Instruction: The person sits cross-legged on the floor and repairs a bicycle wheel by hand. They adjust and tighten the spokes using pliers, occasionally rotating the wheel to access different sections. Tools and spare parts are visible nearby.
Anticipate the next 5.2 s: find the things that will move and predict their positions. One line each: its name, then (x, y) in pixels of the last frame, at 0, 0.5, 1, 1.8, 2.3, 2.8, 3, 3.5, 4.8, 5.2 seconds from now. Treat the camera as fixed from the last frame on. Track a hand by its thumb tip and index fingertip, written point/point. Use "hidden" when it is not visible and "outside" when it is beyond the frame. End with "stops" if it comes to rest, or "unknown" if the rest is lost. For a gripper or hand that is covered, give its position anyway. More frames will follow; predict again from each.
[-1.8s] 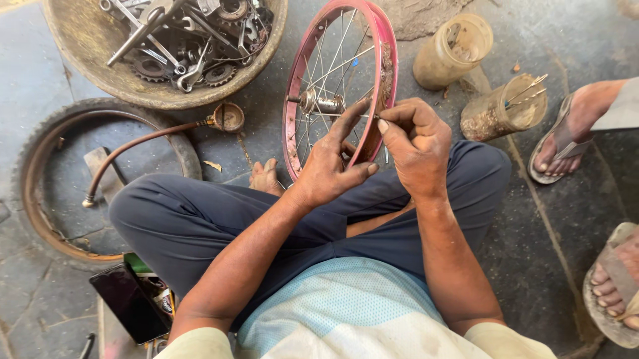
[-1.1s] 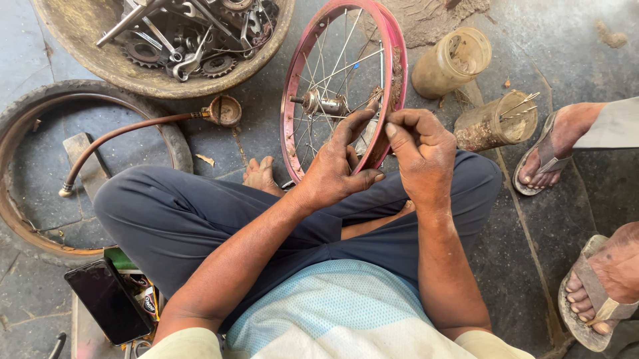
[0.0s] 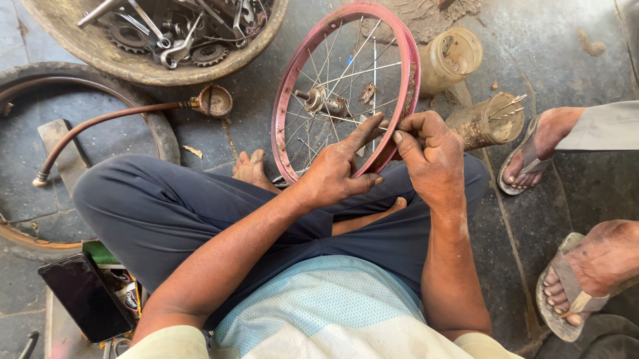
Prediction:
pink spoked bicycle wheel: (344, 97) (346, 109) (346, 117) (342, 111) stops
left hand: (377, 185)/(376, 110) (391, 192)/(382, 122) (383, 193)/(389, 141) (380, 169)/(388, 133) (381, 167)/(388, 130) (380, 165)/(385, 128) (379, 165)/(385, 130) (380, 165)/(385, 130) (380, 168)/(385, 138) (381, 166)/(384, 137)
right hand: (398, 131)/(401, 131) (411, 155)/(413, 153) (415, 166)/(420, 162) (416, 156)/(422, 156) (417, 154)/(419, 153) (413, 154)/(418, 153) (414, 153)/(417, 155) (411, 151)/(414, 153) stops

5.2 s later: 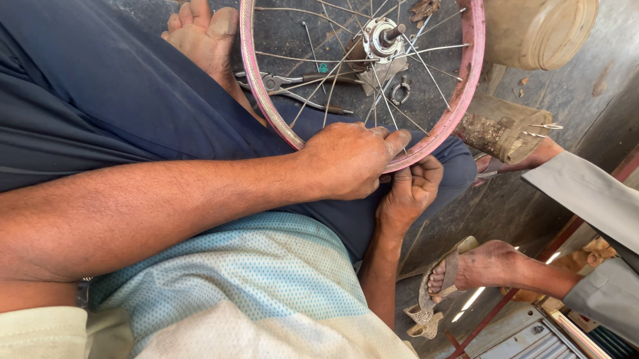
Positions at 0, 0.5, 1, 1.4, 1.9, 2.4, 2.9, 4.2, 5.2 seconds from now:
left hand: (375, 170)/(398, 135) (376, 170)/(401, 135) (374, 171)/(400, 138) (374, 171)/(403, 137) (366, 177)/(404, 124) (357, 180)/(393, 125) (353, 180)/(389, 128) (376, 107)/(384, 96) (401, 109)/(405, 94)
right hand: (405, 160)/(413, 158) (409, 157)/(411, 157) (406, 160)/(413, 160) (410, 158)/(412, 158) (398, 164)/(406, 157) (385, 158)/(387, 154) (379, 153)/(377, 149) (390, 126)/(387, 118) (391, 114)/(405, 97)

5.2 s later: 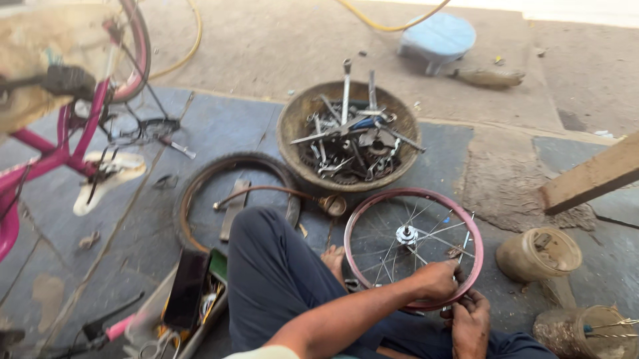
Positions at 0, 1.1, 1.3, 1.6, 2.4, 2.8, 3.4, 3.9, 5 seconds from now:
left hand: (454, 289)/(455, 280) (457, 290)/(456, 280) (458, 286)/(458, 284) (455, 287)/(449, 284) (448, 285)/(443, 286) stops

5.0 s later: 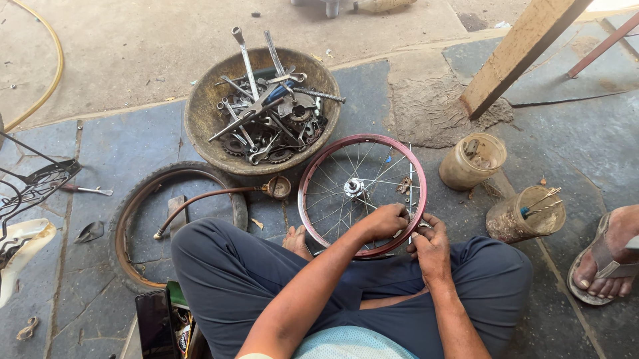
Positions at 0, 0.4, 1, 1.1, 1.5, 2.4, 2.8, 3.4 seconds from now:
left hand: (406, 223)/(405, 222) (406, 219)/(406, 211) (410, 222)/(413, 213) (407, 219)/(408, 212) (408, 214)/(405, 206) (411, 218)/(408, 207) (409, 220)/(410, 209) (304, 186)/(300, 180)
right hand: (414, 231)/(424, 216) (414, 233)/(424, 216) (415, 233)/(425, 215) (415, 233)/(424, 216) (415, 233)/(424, 216) (414, 234)/(422, 216) (416, 241)/(420, 222) (448, 207)/(446, 202)

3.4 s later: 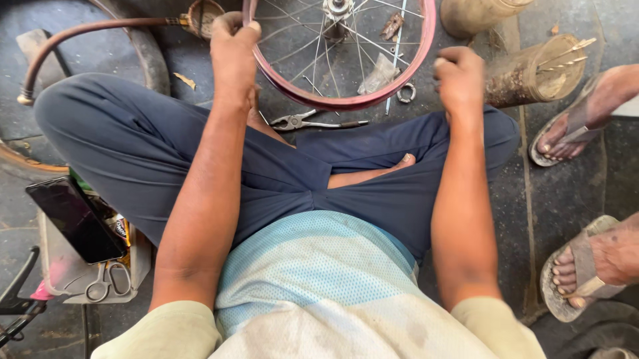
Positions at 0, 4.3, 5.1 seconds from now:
pink spoked bicycle wheel: (338, 22) outside outside
round metal spoke key: (406, 93) (331, 49) (311, 33)
left hand: (255, 21)/(247, 9) outside outside
right hand: (441, 62)/(439, 55) (338, 44)/(341, 36) (303, 41)/(302, 38)

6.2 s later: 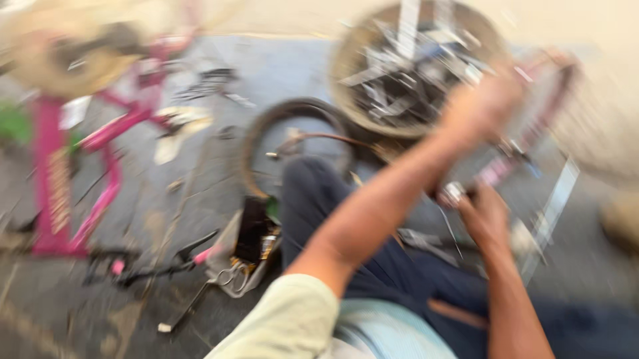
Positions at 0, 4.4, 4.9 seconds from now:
round metal spoke key: (454, 192) (455, 206) (453, 207)
right hand: (457, 198)/(463, 194) (461, 202)/(463, 198) (445, 212)/(458, 197)

